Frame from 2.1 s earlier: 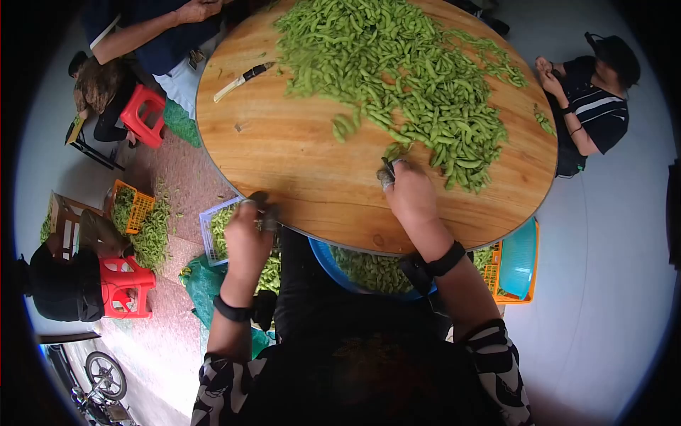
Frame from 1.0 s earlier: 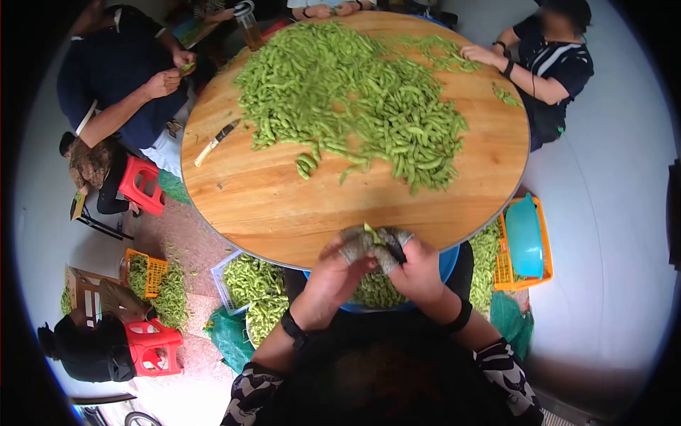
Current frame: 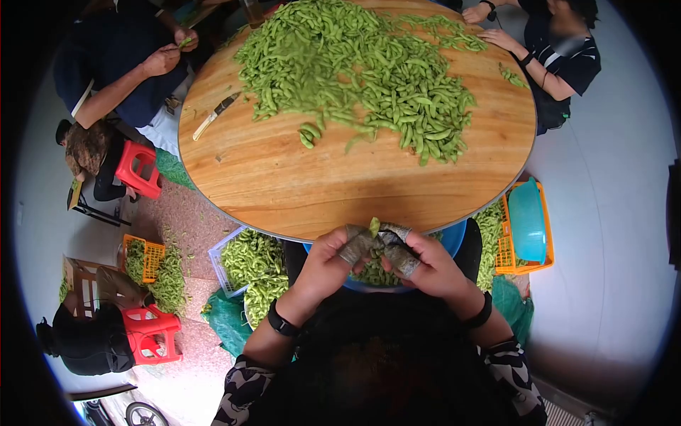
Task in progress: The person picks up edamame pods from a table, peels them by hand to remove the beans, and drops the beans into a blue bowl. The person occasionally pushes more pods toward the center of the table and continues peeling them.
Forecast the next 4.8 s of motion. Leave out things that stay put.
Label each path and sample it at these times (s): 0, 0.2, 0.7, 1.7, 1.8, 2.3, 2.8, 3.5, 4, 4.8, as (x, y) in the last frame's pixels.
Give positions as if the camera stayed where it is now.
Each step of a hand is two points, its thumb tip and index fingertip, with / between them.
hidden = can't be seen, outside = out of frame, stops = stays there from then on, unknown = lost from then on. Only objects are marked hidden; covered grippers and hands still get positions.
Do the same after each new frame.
small black paring knife: (392, 239) (391, 235) (391, 225) (400, 243) (409, 221) (365, 142) (397, 183) (386, 202) (385, 227) (387, 250)
green edamame pod: (375, 227) (375, 226) (376, 223) (274, 232) hidden hidden hidden hidden hidden hidden
green edamame pod: hidden hidden hidden hidden hidden (353, 141) (351, 173) (367, 195) (365, 225) (373, 254)
left hand: (364, 247)/(371, 242) (367, 249)/(369, 240) (373, 235)/(372, 234) (265, 247)/(271, 229) (237, 252)/(237, 236) (301, 227)/(301, 211) (358, 189)/(357, 174) (362, 220)/(361, 207) (353, 235)/(354, 224) (363, 276)/(370, 269)
right hand: (394, 260)/(381, 245) (390, 255)/(380, 243) (387, 235)/(376, 225) (397, 250)/(395, 230) (399, 227)/(398, 209) (364, 149)/(372, 141) (382, 192)/(375, 176) (392, 222)/(368, 200) (378, 238)/(367, 229) (388, 259)/(392, 244)

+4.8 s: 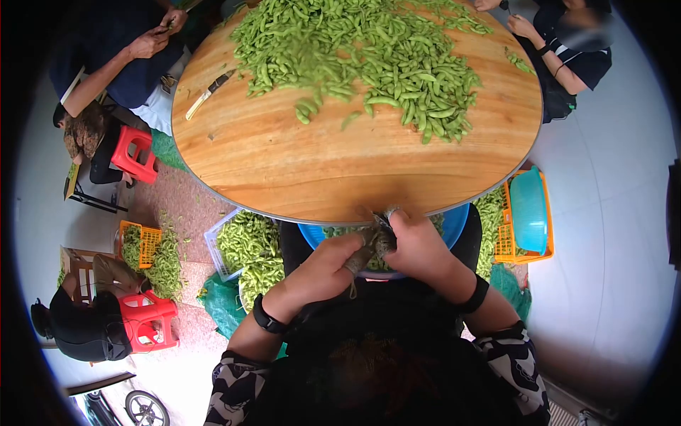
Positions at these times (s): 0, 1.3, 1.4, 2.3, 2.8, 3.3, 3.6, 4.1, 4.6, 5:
small black paring knife: (386, 232) (348, 112) (347, 122) (395, 218) (391, 222) (391, 222) (392, 222) (392, 222) (407, 234) (395, 209)
green edamame pod: hidden hidden hidden (369, 221) (372, 217) (373, 227) (379, 225) (374, 216) (383, 240) (315, 238)
left hand: (359, 260)/(368, 253) (220, 247)/(204, 231) (229, 226)/(218, 215) (361, 230)/(368, 233) (367, 233)/(370, 222) (358, 234)/(370, 233) (364, 231)/(373, 233) (377, 229)/(374, 229) (376, 254)/(377, 251) (319, 254)/(317, 249)
right hand: (387, 242)/(391, 225) (353, 122)/(357, 114) (351, 132)/(355, 123) (385, 233)/(373, 214) (395, 241)/(373, 207) (390, 229)/(368, 224) (395, 229)/(377, 220) (388, 237)/(374, 217) (394, 246)/(399, 228) (402, 221)/(399, 199)

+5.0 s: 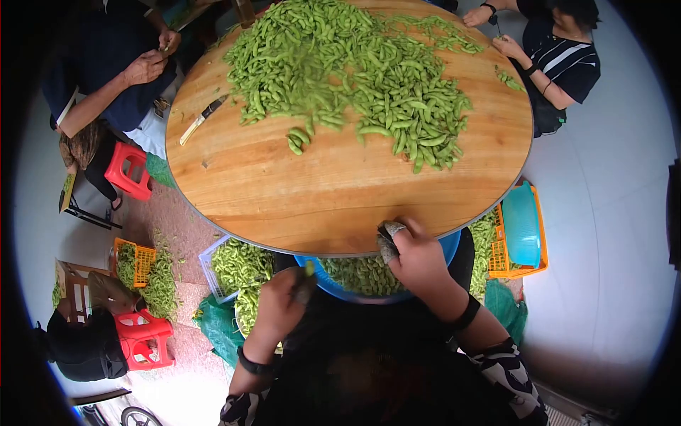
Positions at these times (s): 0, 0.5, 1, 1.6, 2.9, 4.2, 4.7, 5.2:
small black paring knife: (387, 241) (394, 270) (477, 106) (379, 86) (407, 136) (392, 230) (419, 219) (403, 272)
heap of green edamame pods: (416, 115) (416, 115) (415, 118) (373, 141) (370, 169) (376, 167) (365, 177) (365, 177)
green edamame pod: hidden hidden hidden hidden hidden hidden (385, 181) (381, 273)
left hand: (314, 285)/(312, 281) (246, 280)/(242, 269) (299, 138)/(283, 119) (347, 107)/(331, 96) (382, 238)/(349, 155) (345, 190)/(326, 140) (355, 169)/(358, 147) (370, 298)/(374, 284)
right hand: (394, 252)/(391, 231) (389, 274)/(387, 259) (472, 112)/(473, 100) (370, 92)/(362, 89) (402, 141)/(400, 133) (392, 240)/(399, 223) (399, 222)/(406, 205) (390, 282)/(397, 269)

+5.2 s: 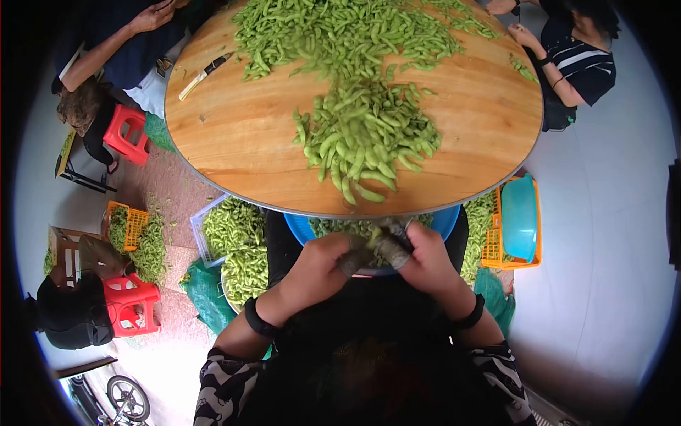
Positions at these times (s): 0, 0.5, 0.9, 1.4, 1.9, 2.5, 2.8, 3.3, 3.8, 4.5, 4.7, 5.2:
small black paring knife: (399, 239) (394, 246) (395, 241) (394, 244) (400, 241) (393, 233) (393, 247) (399, 243) (384, 198) (402, 231) (400, 232) (395, 239)
green edamame pod: (375, 236) (374, 231) (379, 234) (379, 237) (384, 240) (349, 242) (368, 253) hidden hidden hidden hidden hidden
green edamame pod: (369, 194) (369, 194) (369, 194) (369, 194) (369, 194) (369, 194) (369, 194) (369, 194) (364, 189) (391, 215) (392, 219) (390, 230)
left hand: (361, 263)/(366, 248) (364, 255)/(372, 239) (369, 256)/(369, 243) (370, 249)/(361, 245) (370, 253)/(373, 251) (347, 253)/(349, 252) (357, 256)/(357, 255) (367, 266)/(372, 266) (231, 219)/(217, 208) (371, 239)/(384, 227) (368, 236)/(374, 227) (358, 243)/(356, 243)
right hand: (384, 248)/(392, 235) (394, 260)/(390, 262) (389, 252)/(384, 251) (391, 259)/(379, 246) (386, 254)/(393, 228) (395, 246)/(395, 233) (383, 252)/(387, 238) (385, 258)/(383, 258) (382, 207)/(385, 190) (402, 246)/(393, 217) (397, 245)/(384, 220) (393, 254)/(384, 246)

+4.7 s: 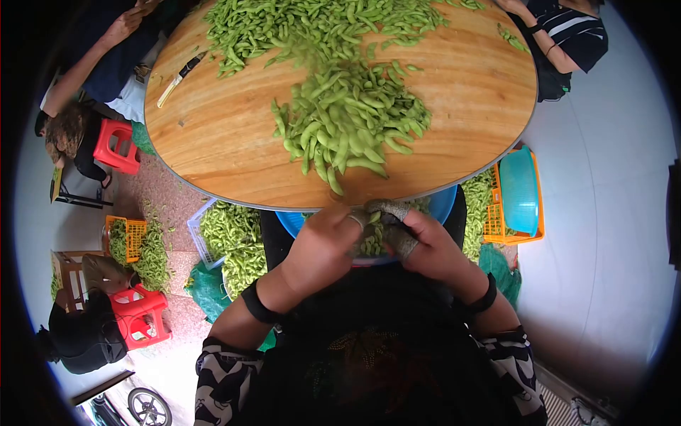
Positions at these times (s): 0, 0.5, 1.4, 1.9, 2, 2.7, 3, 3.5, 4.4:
small black paring knife: (393, 222) (388, 229) (408, 225) (389, 170) (398, 177) (382, 214) (387, 217) (382, 219) (391, 223)
green edamame pod: (375, 217) (369, 225) (356, 226) hidden hidden hidden hidden hidden hidden
green edamame pod: hidden hidden (366, 166) (363, 164) (369, 165) (362, 203) (370, 212) (365, 217) (353, 233)
left hand: (359, 228)/(364, 218) (349, 236)/(346, 238) (348, 246)/(352, 242) (217, 222)/(197, 199) (256, 226)/(251, 205) (359, 229)/(365, 217) (369, 225)/(364, 217) (359, 230)/(348, 222) (344, 248)/(343, 244)
right hand: (390, 235)/(375, 210) (387, 246)/(377, 238) (400, 239)/(409, 224) (383, 180)/(394, 164) (381, 187)/(394, 170) (382, 234)/(370, 205) (384, 235)/(368, 210) (381, 235)/(362, 218) (392, 232)/(396, 221)

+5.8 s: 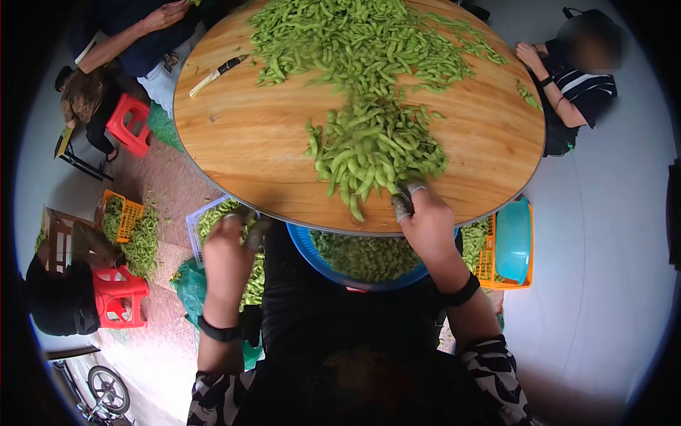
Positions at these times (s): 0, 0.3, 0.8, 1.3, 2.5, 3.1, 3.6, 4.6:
small black paring knife: (405, 196) (432, 209) (419, 218) (388, 242) (393, 249) (402, 257) (418, 208) (404, 244)
green edamame pod: (392, 186) (400, 193) (367, 205) (368, 227) (379, 241) (360, 257) hidden hidden
green edamame pod: hidden hidden hidden hidden hidden hidden (402, 196) (387, 236)
left hand: (257, 224)/(245, 219) (241, 197)/(239, 181) (305, 240)/(313, 231) (360, 251)/(370, 241) (369, 259)/(367, 259) (342, 280)/(350, 273) (268, 234)/(261, 222) (371, 249)/(380, 238)
right hand: (399, 201)/(407, 189) (415, 208)/(419, 196) (391, 224)/(393, 212) (387, 268)/(381, 252) (393, 269)/(383, 251) (395, 266)/(403, 251) (412, 214)/(418, 199) (402, 262)/(393, 228)

